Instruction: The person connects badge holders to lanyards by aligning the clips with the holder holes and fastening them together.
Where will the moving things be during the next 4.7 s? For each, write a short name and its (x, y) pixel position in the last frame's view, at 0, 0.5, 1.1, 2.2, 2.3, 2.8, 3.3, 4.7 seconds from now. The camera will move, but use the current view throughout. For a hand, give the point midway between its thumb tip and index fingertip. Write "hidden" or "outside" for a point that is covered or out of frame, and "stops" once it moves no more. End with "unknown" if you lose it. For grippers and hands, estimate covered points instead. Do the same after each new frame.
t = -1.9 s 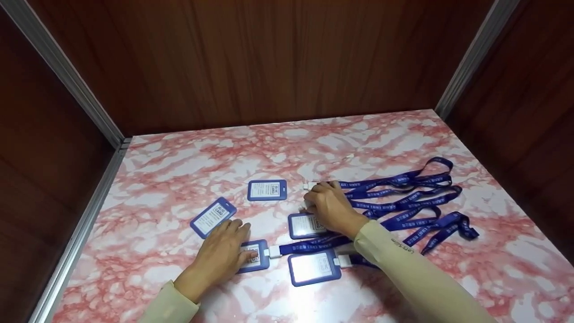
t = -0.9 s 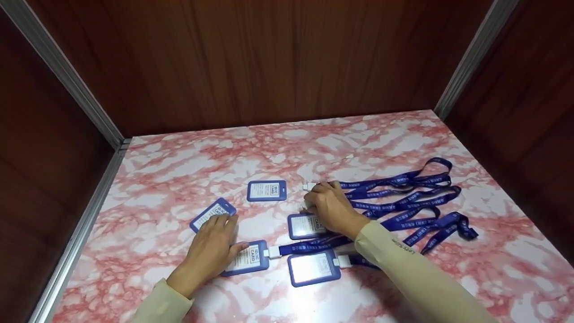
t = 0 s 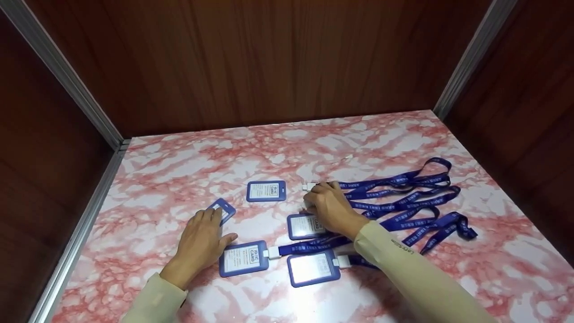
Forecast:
blue badge holder: (218, 213) (219, 214) (216, 216) (221, 216) (221, 216) (228, 218) (231, 221) (235, 224)
left hand: (233, 219) (227, 216) (222, 215) (224, 214) (225, 214) (231, 215) (235, 217) (240, 220)

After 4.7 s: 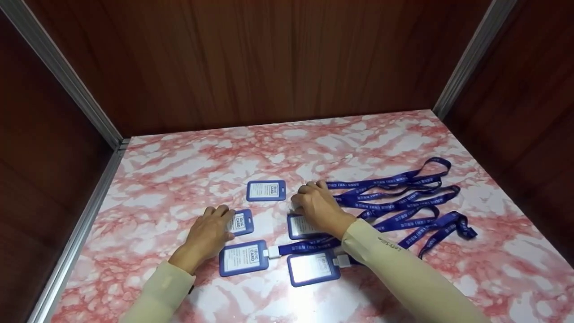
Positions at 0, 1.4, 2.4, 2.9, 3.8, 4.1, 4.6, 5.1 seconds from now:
blue lanyard with white clip: (368, 195) (355, 193) (350, 193) (345, 194) (339, 194) (337, 194) (335, 195) (332, 196)
right hand: (303, 206) (292, 211) (284, 216) (280, 214) (273, 220) (270, 222) stops

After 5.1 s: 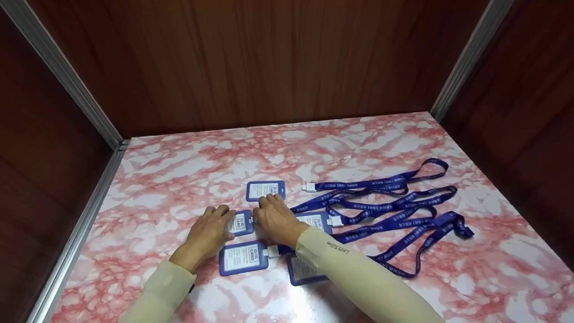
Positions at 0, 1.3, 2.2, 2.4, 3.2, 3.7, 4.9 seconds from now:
blue lanyard with white clip: (331, 196) (328, 195) (328, 195) (327, 195) (327, 195) (326, 195) (300, 207)
left hand: (240, 220) (240, 220) (240, 220) (240, 221) (240, 220) (243, 215) (252, 215)
right hand: (266, 221) (265, 222) (263, 220) (264, 220) (267, 219) (272, 212) (291, 206)

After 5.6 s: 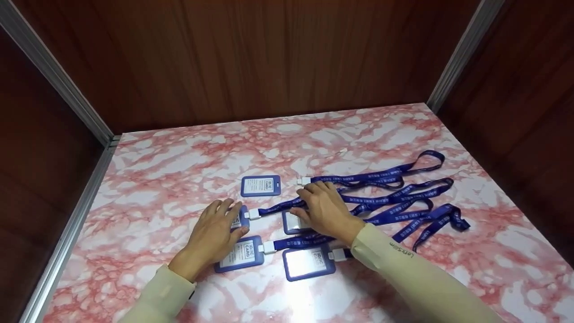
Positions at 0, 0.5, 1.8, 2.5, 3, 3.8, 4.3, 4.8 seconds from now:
left hand: (250, 212) (253, 214) (261, 220) (266, 224) (266, 225) (269, 225) stops
right hand: (298, 198) (302, 195) (309, 182) stops

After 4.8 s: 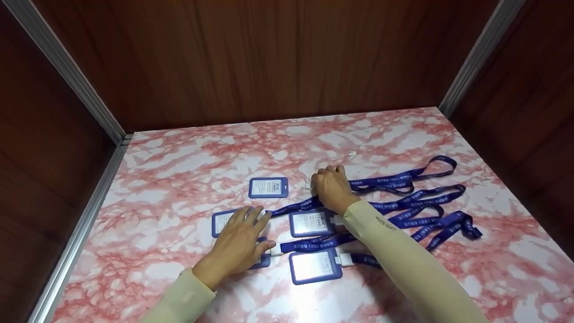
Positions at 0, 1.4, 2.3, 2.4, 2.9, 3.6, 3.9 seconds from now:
left hand: (277, 224) (279, 200) (277, 189) (277, 189) (275, 185) stops

